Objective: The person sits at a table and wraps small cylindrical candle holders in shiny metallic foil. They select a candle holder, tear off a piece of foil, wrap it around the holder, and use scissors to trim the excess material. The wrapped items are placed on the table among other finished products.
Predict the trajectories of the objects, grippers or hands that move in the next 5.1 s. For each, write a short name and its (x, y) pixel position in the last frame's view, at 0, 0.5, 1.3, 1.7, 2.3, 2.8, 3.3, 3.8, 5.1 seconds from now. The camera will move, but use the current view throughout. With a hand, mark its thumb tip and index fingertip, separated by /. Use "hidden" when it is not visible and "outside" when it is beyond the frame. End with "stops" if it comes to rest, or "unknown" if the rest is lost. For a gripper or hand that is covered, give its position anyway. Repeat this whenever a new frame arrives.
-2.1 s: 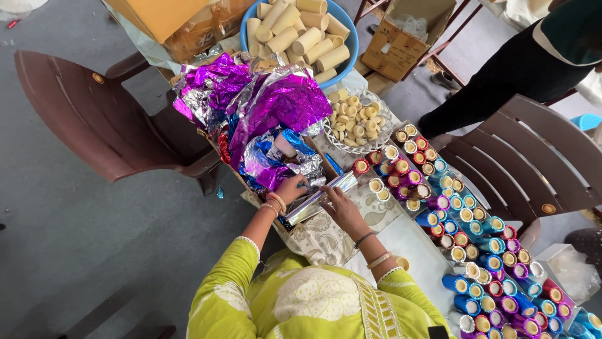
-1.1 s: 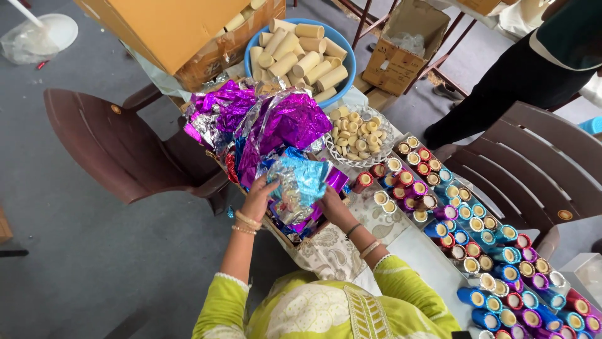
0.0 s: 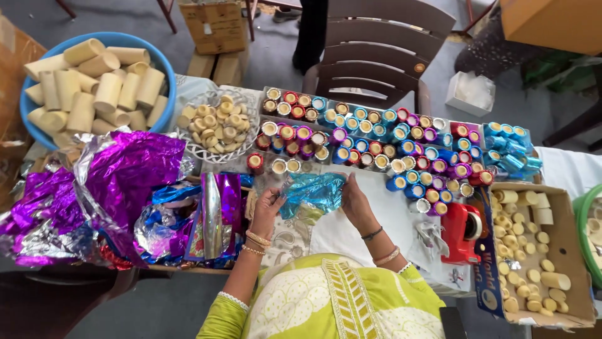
light blue foil sheet: (313, 192) (310, 186) (289, 189) (277, 196) (301, 213) (296, 225) (229, 252) hidden hidden
left hand: (285, 197)/(284, 194) (284, 191)/(282, 185) (268, 202)/(263, 191) (260, 213)/(256, 207) (280, 227)/(273, 222) (287, 235)/(276, 227) (220, 262)/(221, 251) (242, 253)/(246, 247) (229, 221)/(220, 219)
right hand: (349, 173)/(331, 173) (341, 188)/(340, 181) (361, 177)/(367, 167) (347, 176)/(354, 166) (299, 216)/(285, 210) (285, 214)/(285, 208) (278, 214)/(271, 213) (281, 213)/(275, 213) (317, 209)/(312, 208)

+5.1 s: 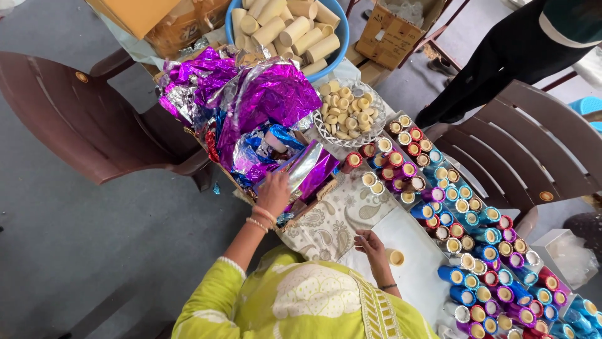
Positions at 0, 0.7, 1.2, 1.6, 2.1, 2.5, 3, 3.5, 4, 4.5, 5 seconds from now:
boxed silver and purple foil roll: (303, 171) (316, 190) (310, 194) (312, 196) (311, 196) (312, 196) (314, 195) stops
left hand: (291, 188)/(287, 181) (303, 207)/(305, 197) (294, 180)/(294, 173) (301, 168)/(299, 167) (294, 168)/(294, 163) (290, 164)/(290, 161) (303, 166)/(305, 164) (291, 158)/(291, 154) (306, 164)/(309, 164) (289, 159)/(292, 155) (312, 160)/(315, 158)
right hand: (361, 236)/(356, 232) (318, 209)/(315, 188) (313, 195)/(311, 187) stops

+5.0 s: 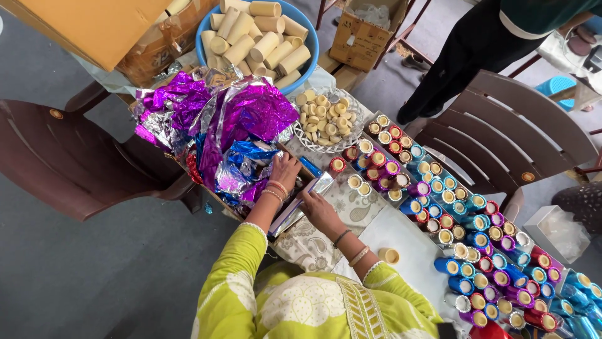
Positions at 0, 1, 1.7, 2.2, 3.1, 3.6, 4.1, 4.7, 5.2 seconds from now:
boxed silver and purple foil roll: (301, 204) (286, 191) (284, 190) (284, 190) (284, 190) (284, 190) (285, 182) (276, 186) (276, 186)
copper and silver foil sheet: hidden (267, 163) (299, 157) (347, 200) (377, 245) (377, 252) (377, 242) (381, 251) (364, 251)
red foil sheet: hidden hidden hidden hidden (412, 252) (411, 260) (412, 252) (414, 260) (371, 228)
left hand: (294, 169)/(298, 167) (256, 144)/(257, 145) (264, 145)/(267, 135) (262, 158)/(264, 144) (269, 159)/(270, 141) (254, 176)/(266, 170) (282, 189)/(290, 167) (350, 259)/(370, 240) (352, 236)/(357, 230)
right hand: (299, 206)/(300, 197) (286, 199)/(284, 182) (298, 168)/(295, 171) (353, 205)/(351, 204) (383, 248)/(382, 243) (383, 254)/(382, 249) (383, 247)/(384, 242) (386, 253)/(385, 247) (380, 265)/(384, 255)

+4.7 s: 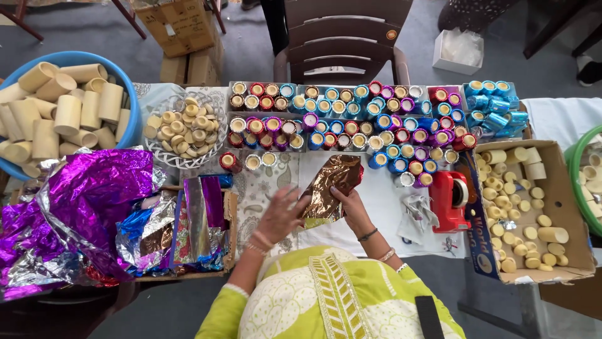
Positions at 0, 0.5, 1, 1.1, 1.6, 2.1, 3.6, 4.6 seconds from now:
copper and silver foil sheet: (330, 189) (319, 200) (320, 200) (322, 200) (313, 190) (306, 199) (296, 202) (307, 193)
red foil sheet: (358, 174) (309, 178) (312, 176) (316, 176) (326, 201) (365, 176) (272, 203) (260, 204)
left hand: (309, 220)/(308, 195) (301, 197)/(300, 189) (300, 196)/(297, 190) (305, 197)/(301, 193) (307, 199)/(312, 197) (284, 194)/(282, 192) (277, 213)/(268, 201) (277, 230)/(271, 212)
right hand: (334, 188)/(332, 183) (337, 202)/(335, 190) (343, 200)/(348, 197) (345, 195)/(351, 192) (321, 203)/(323, 185) (364, 187)/(362, 181) (304, 214)/(301, 206) (279, 193)/(281, 185)

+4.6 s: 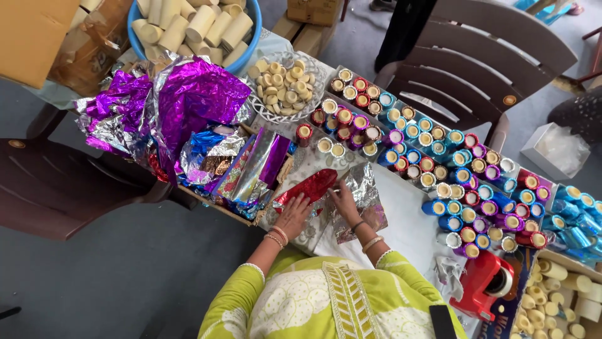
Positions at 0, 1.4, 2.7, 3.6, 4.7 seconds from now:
silver-rimmed wrapped candle holder: (325, 145) (314, 159) (309, 164) stops
left hand: (307, 221)/(311, 202) (317, 208)/(316, 185) (338, 176)/(337, 178) (344, 204)/(339, 193) (336, 210)/(337, 211)
right hand: (328, 190)/(333, 185) (309, 169)/(315, 148) (390, 211)/(392, 208) (390, 235)/(388, 217) (383, 229)/(376, 230)

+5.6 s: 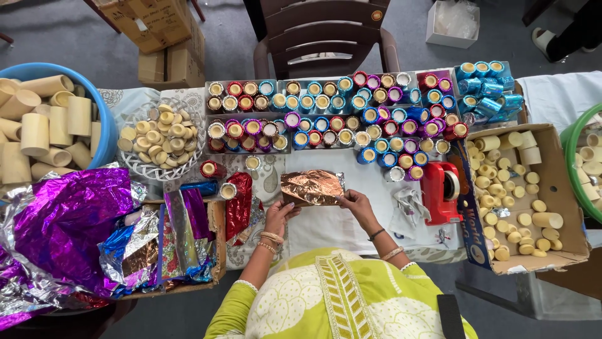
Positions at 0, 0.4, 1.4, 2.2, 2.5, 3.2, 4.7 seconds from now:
copper and silver foil sheet: (312, 187) (315, 191) (318, 191) (326, 181) (333, 183) (342, 192) (345, 190)
left hand: (292, 204)/(293, 201) (295, 205)/(293, 207) (298, 207)/(292, 206) (302, 197)/(307, 187) (309, 194)/(314, 185) (311, 166)/(314, 167) (317, 173)/(311, 163)
right hand: (338, 197)/(340, 200) (340, 200)/(346, 204) (344, 205)/(351, 202) (355, 203)/(352, 192) (362, 198)/(362, 193) (379, 182)/(379, 183) (375, 177)/(374, 173)

